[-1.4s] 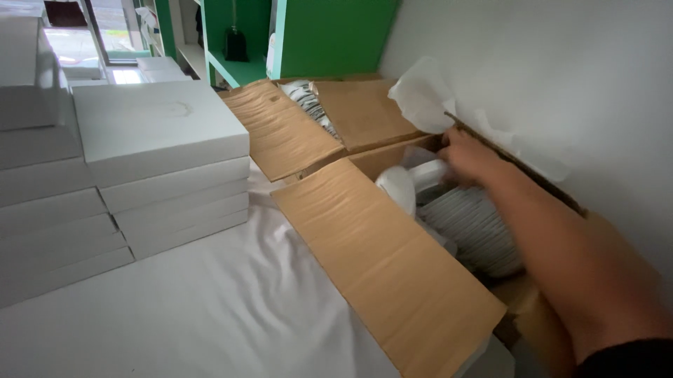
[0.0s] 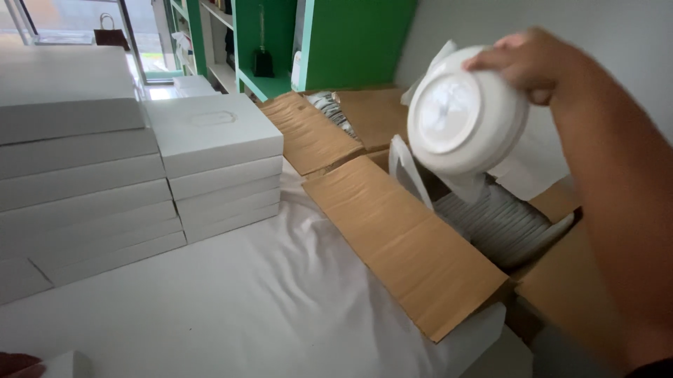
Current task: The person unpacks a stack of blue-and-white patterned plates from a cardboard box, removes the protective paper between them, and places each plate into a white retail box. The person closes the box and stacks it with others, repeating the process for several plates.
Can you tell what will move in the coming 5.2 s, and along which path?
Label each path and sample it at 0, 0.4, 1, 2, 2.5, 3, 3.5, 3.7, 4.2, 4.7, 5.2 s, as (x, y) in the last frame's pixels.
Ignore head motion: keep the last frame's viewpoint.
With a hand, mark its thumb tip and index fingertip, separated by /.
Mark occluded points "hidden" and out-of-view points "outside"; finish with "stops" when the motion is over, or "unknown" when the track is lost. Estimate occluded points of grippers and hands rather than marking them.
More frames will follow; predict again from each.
blue-and-white floral plate: hidden hidden (216, 343) outside outside (234, 348) (190, 337) (185, 334) (198, 312) (284, 241) (283, 256)
blue-and-white floral plate: (463, 112) (402, 75) hidden hidden outside stops
translucent white protective sheet: hidden hidden hidden hidden hidden hidden (183, 240) (183, 236) (133, 268) (118, 310) (122, 314)
right hand: (463, 68)/(485, 61) (400, 44)/outside outside (237, 335)/(254, 309) (240, 306)/(256, 316) (263, 272)/(268, 296) (243, 274)/(243, 281) (236, 283)/(251, 271) (252, 261)/(244, 269) (312, 235)/(312, 228) (310, 239)/(321, 242)

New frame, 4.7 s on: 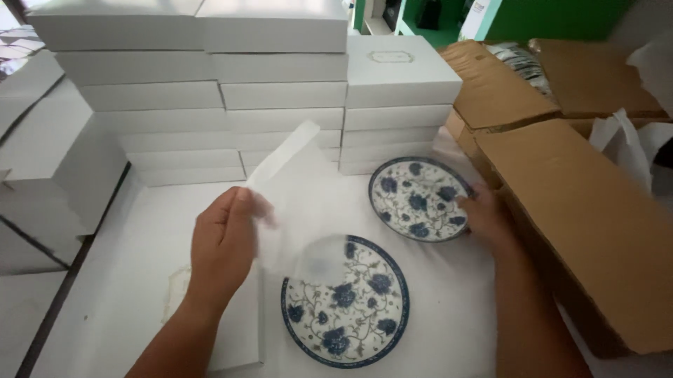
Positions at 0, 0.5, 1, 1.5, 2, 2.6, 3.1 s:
blue-and-white floral plate: (422, 198) (418, 212) (414, 209) stops
translucent white protective sheet: (298, 205) (299, 209) (340, 236) (343, 285) (347, 298) stops
left hand: (240, 192)/(268, 216) (290, 213)/(282, 212) (325, 281)/(328, 266) (318, 354)/(309, 329) (295, 354)/(301, 347) (350, 330)/(332, 262) outside/(311, 264)
right hand: (453, 200)/(454, 194) (450, 203)/(462, 210) (367, 228)/(371, 228) (400, 318)/(392, 316) (417, 349)/(407, 338) (352, 301)/(353, 250) (347, 358)/(368, 249)

